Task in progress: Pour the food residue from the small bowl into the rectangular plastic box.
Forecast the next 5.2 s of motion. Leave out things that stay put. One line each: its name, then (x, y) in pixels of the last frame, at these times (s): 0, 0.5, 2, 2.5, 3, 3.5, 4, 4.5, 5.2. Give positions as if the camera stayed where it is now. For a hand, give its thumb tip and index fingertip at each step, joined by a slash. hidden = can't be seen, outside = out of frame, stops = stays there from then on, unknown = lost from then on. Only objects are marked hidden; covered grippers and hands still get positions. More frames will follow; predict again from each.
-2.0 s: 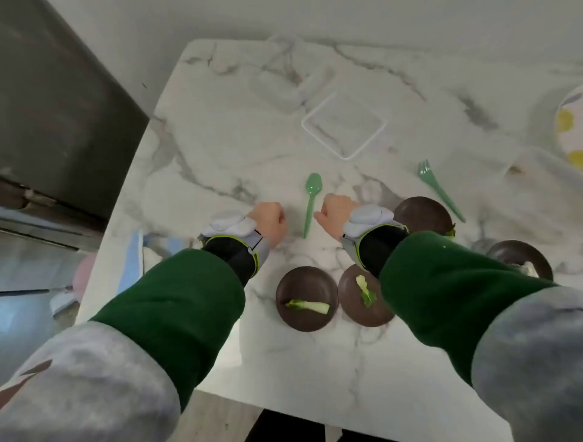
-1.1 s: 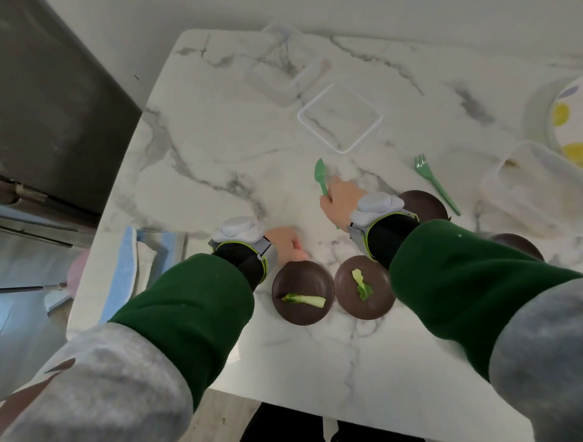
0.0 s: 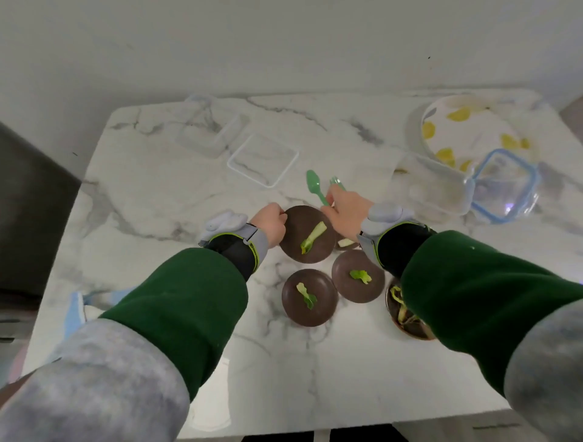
green plastic spoon: (322, 198) (403, 181) (402, 198) (407, 194) (363, 182) (321, 204) (336, 189) (362, 189) (333, 183)
small brown dish: (307, 234) (361, 215) (405, 176) (417, 172) (361, 185) (294, 225) (314, 222) stops
small brown dish: (345, 241) (345, 241) (345, 241) (345, 241) (345, 241) (345, 241) (345, 241) (338, 229) (303, 208)
rectangular clear plastic box: (432, 187) (428, 182) (364, 199) stops
left hand: (281, 213)/(279, 217) (327, 195)/(324, 200) (354, 176)/(347, 185) (360, 174)/(351, 181) (294, 196)/(298, 195) (249, 239)/(243, 241) (269, 217)/(256, 214) (318, 216)/(308, 216) (274, 199)/(267, 206)
right hand: (322, 204)/(331, 205) (405, 186)/(407, 188) (410, 212)/(414, 211) (423, 213)/(420, 203) (367, 187)/(371, 189) (325, 208)/(330, 210) (341, 195)/(346, 197) (365, 196)/(373, 199) (335, 191)/(341, 194)

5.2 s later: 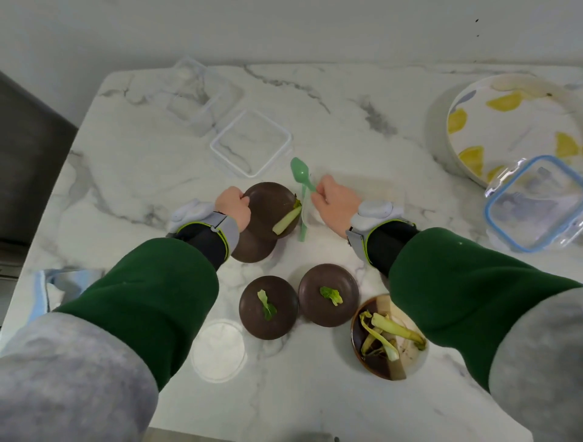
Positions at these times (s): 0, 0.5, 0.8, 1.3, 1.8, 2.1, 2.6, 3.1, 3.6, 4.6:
green plastic spoon: (310, 185) (350, 213) (370, 219) (331, 197) (289, 215) (289, 220) (287, 227) (279, 248) (297, 256) (350, 218)
small brown dish: (271, 211) (324, 202) (328, 202) (291, 200) (241, 232) (246, 235) (246, 237) (253, 255) stops
small brown dish: (269, 307) (269, 307) (269, 307) (269, 307) (269, 307) (269, 307) (269, 307) (270, 305) (267, 301) (321, 217)
left hand: (243, 195)/(239, 200) (296, 192)/(294, 202) (301, 191)/(293, 197) (260, 196)/(258, 202) (226, 227)/(223, 230) (225, 236)/(222, 232) (224, 244)/(226, 244) (243, 290)/(252, 287) (238, 292)/(242, 289) (290, 211)/(290, 213)
right hand: (314, 193)/(321, 198) (356, 218)/(365, 222) (382, 226)/(384, 226) (337, 206)/(345, 209) (296, 222)/(304, 223) (297, 227)/(303, 228) (295, 234)/(301, 236) (286, 253)/(292, 255) (305, 262)/(310, 264) (358, 221)/(362, 225)

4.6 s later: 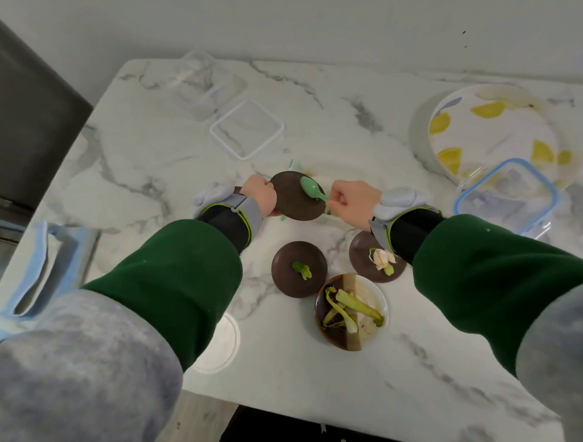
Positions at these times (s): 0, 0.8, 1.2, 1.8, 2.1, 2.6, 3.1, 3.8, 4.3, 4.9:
green plastic spoon: (322, 197) (289, 183) (280, 192) (278, 196) (281, 198) (304, 206) (314, 211) (318, 205) (345, 185) (280, 187)
small brown dish: (297, 195) (243, 189) (226, 201) (225, 206) (226, 207) (225, 216) stops
small brown dish: (299, 269) (299, 269) (299, 269) (299, 269) (299, 269) (299, 269) (293, 258) (302, 194) (297, 188) (228, 201)
left hand: (268, 186)/(270, 190) (215, 195)/(225, 201) (206, 208)/(201, 205) (203, 211)/(211, 215) (207, 210)/(199, 208) (281, 242)/(281, 245) (267, 245)/(277, 252) (273, 183)/(283, 188) (268, 180)/(278, 184) (206, 205)/(205, 203)
right hand: (330, 200)/(333, 204) (295, 189)/(301, 193) (285, 197)/(293, 201) (283, 202)/(290, 204) (287, 203)/(294, 206) (309, 210)/(315, 213) (320, 216)/(325, 218) (326, 208)/(328, 213) (348, 186)/(354, 191) (284, 192)/(291, 196)

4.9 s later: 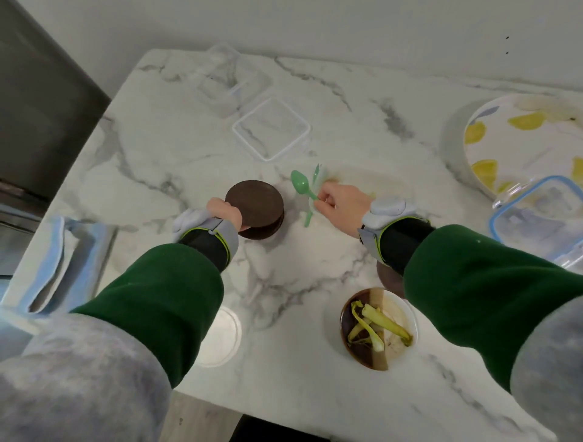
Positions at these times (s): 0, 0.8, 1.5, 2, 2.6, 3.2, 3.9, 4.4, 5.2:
green plastic spoon: (311, 194) (302, 203) (378, 215) (407, 229) (378, 210) (376, 200) (369, 200) (366, 221) (379, 213)
small brown dish: (254, 204) (254, 211) (267, 216) stops
small brown dish: (393, 276) (393, 276) (393, 276) (404, 268) (366, 259) (343, 237) (335, 222) (347, 205) (337, 196)
rectangular clear plastic box: (359, 194) (359, 194) (359, 194) (359, 194) (359, 194) (363, 191) (354, 209) (354, 204) (354, 204)
left hand: (230, 207)/(227, 204) (233, 208)/(227, 217) (350, 244)/(351, 251) (384, 258)/(375, 264) (334, 251)/(347, 255) (317, 227)/(326, 233) (306, 215)/(313, 220) (316, 204)/(323, 206) (310, 193)/(311, 195)
right hand: (315, 200)/(322, 203) (308, 208)/(314, 212) (385, 222)/(387, 227) (411, 237)/(412, 243) (382, 215)/(384, 221) (382, 206)/(387, 215) (373, 205)/(378, 211) (375, 226)/(382, 230) (387, 217)/(393, 221)

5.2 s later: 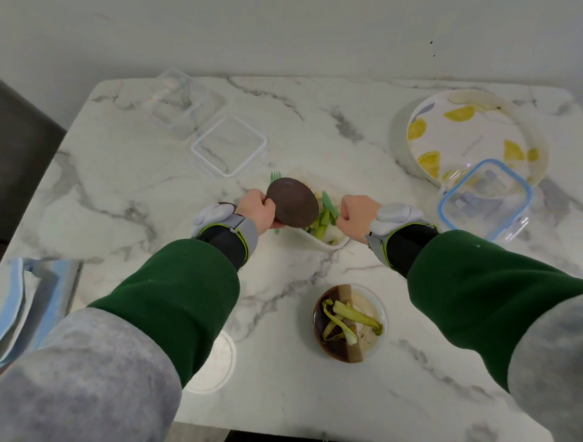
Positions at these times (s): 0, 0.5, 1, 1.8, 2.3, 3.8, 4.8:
green plastic spoon: (334, 213) (292, 193) (250, 214) (246, 217) (292, 218) (311, 220) (324, 229)
small brown dish: (292, 202) (253, 196) (217, 223) (222, 226) (217, 221) stops
brown and cream striped dish: (350, 323) (350, 323) (350, 323) (350, 323) (350, 323) (287, 257) (293, 232)
rectangular clear plastic box: (316, 211) (316, 211) (316, 211) (316, 211) (312, 207) (308, 228) (315, 225)
left hand: (268, 202)/(269, 204) (223, 204)/(229, 207) (192, 236)/(193, 236) (204, 224)/(192, 243) (292, 280)/(292, 287) (249, 246)/(261, 245) (255, 219)/(263, 216)
right hand: (342, 216)/(348, 219) (300, 201)/(307, 205) (260, 218)/(267, 221) (255, 220)/(263, 224) (300, 222)/(307, 225) (318, 223)/(319, 229) (333, 231)/(338, 234)

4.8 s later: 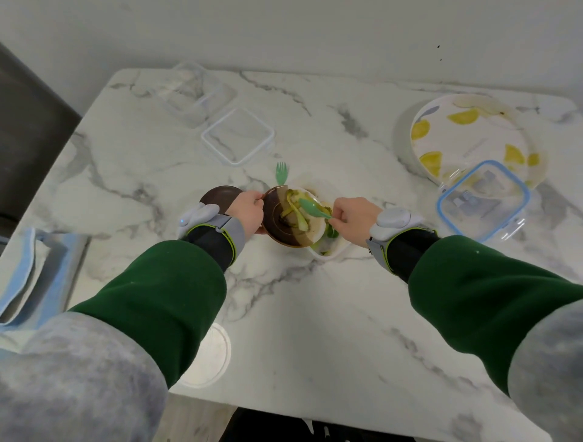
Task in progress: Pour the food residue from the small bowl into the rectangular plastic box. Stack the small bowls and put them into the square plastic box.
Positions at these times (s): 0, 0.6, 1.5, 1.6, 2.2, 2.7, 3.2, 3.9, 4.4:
green plastic spoon: (323, 215) (323, 221) (322, 211) (320, 213) (306, 190) (262, 234) (270, 248) (263, 256) (263, 256)
brown and cream striped dish: (294, 216) (294, 215) (286, 196) (290, 195) (260, 207) (242, 271) (226, 273) (232, 280) (232, 280)
left hand: (258, 202)/(266, 201) (261, 196)/(268, 195) (270, 169)/(272, 171) (270, 168)/(274, 169) (216, 203)/(225, 198) (201, 270)/(212, 267) (181, 261)/(192, 258) (194, 206)/(200, 217) (201, 197)/(211, 212)
right hand: (333, 218)/(337, 221) (332, 226)/(341, 229) (328, 215)/(335, 218) (324, 217)/(333, 220) (314, 194)/(321, 200) (271, 237)/(278, 239) (275, 256)/(281, 254) (243, 203)/(251, 195) (236, 201)/(248, 197)

